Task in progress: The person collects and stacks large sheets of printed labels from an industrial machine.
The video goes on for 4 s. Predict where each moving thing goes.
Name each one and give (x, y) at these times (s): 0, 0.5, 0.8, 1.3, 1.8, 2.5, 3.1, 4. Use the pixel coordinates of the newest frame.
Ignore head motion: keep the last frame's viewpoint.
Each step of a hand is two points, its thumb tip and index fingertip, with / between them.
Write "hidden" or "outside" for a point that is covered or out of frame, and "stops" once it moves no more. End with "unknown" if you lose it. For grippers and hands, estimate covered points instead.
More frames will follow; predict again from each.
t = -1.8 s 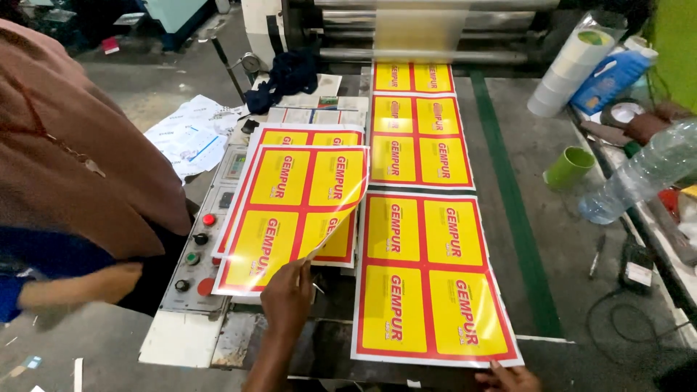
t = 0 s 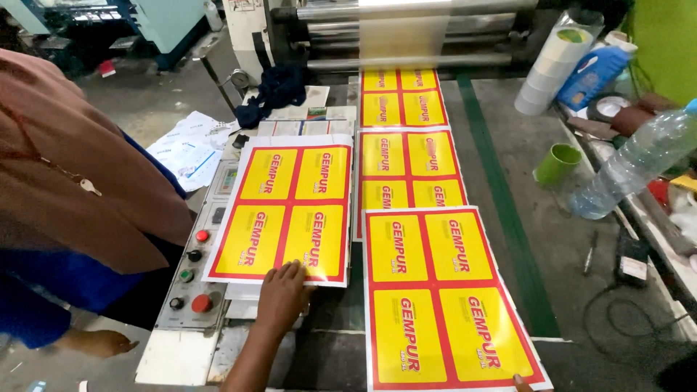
yellow and red label sheet: hidden hidden hidden (417, 256) (402, 222) stops
yellow and red label sheet: (290, 204) (286, 208) (291, 216) (291, 222) (296, 223) (311, 230) (403, 262) (424, 270)
yellow and red label sheet: hidden (331, 265) (331, 265) (331, 265) (331, 265) (240, 264) (299, 245) (291, 241)
left hand: (311, 287)/(301, 268) (295, 262)/(289, 263) (299, 273)/(294, 273) (295, 275)/(290, 275) (300, 280)/(296, 279) (347, 300)/(344, 287) (364, 319)/(354, 296) (290, 315)/(288, 293)

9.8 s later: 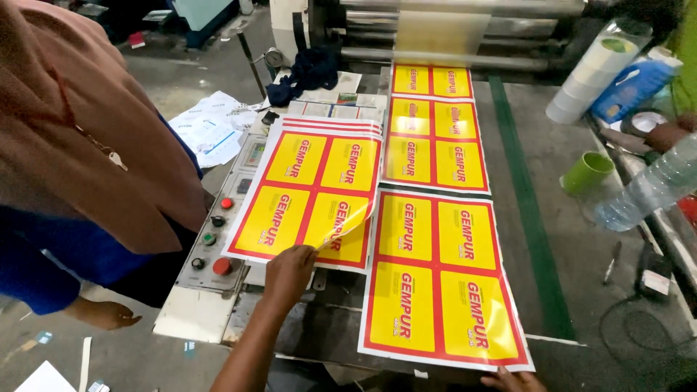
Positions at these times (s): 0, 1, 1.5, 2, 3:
yellow and red label sheet: (316, 191) (348, 243) (375, 262) (451, 282) (440, 260)
yellow and red label sheet: hidden (316, 170) (316, 170) (322, 189) (321, 206)
left hand: (316, 253)/(311, 253) (396, 335)/(397, 321) (373, 314)/(375, 296) (333, 273)/(331, 254) (323, 262)/(319, 257)

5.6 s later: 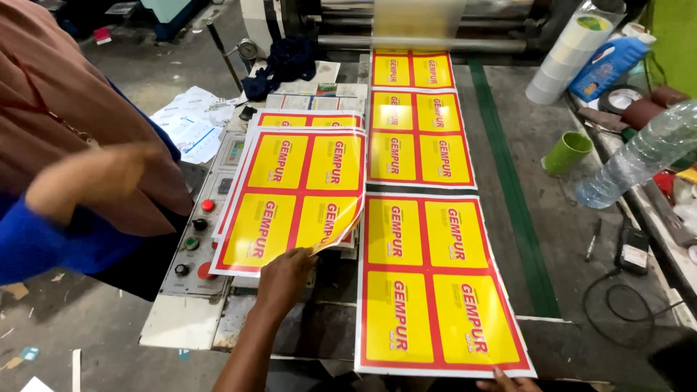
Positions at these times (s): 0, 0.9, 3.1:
yellow and red label sheet: (428, 271) (408, 62) (408, 62)
yellow and red label sheet: (301, 194) (310, 203) (427, 259)
yellow and red label sheet: hidden (240, 224) (301, 212)
left hand: (313, 259)/(311, 253) (345, 287)/(349, 267) (315, 268)/(311, 253)
right hand: (497, 363)/(498, 350) (460, 336)/(456, 325) (498, 354)/(499, 349)

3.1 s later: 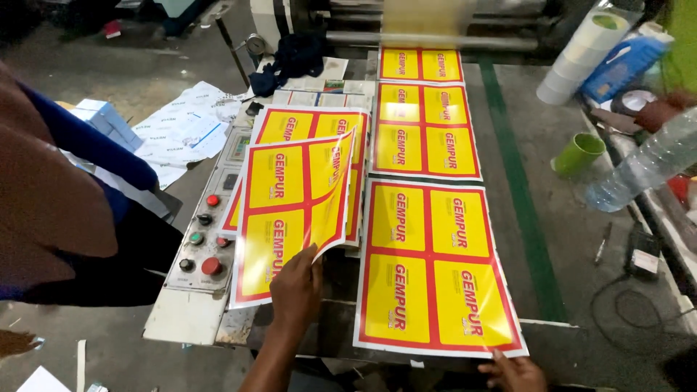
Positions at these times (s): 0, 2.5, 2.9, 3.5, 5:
yellow and red label sheet: (429, 256) (416, 50) stops
yellow and red label sheet: (304, 206) hidden hidden (424, 214) (415, 93)
yellow and red label sheet: (305, 125) (306, 196) (304, 198) (305, 193) hidden
yellow and red label sheet: hidden (307, 119) (307, 119) (307, 119) (297, 170)

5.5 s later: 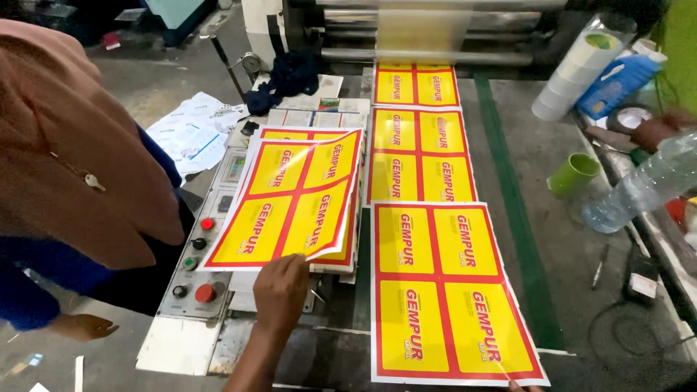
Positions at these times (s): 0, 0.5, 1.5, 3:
yellow and red label sheet: (297, 195) (300, 214) (324, 242) hidden
yellow and red label sheet: hidden (294, 150) (294, 150) (290, 196)
left hand: (306, 264)/(301, 257) (315, 276)/(311, 275) (380, 323)/(376, 316) (307, 264)/(305, 255)

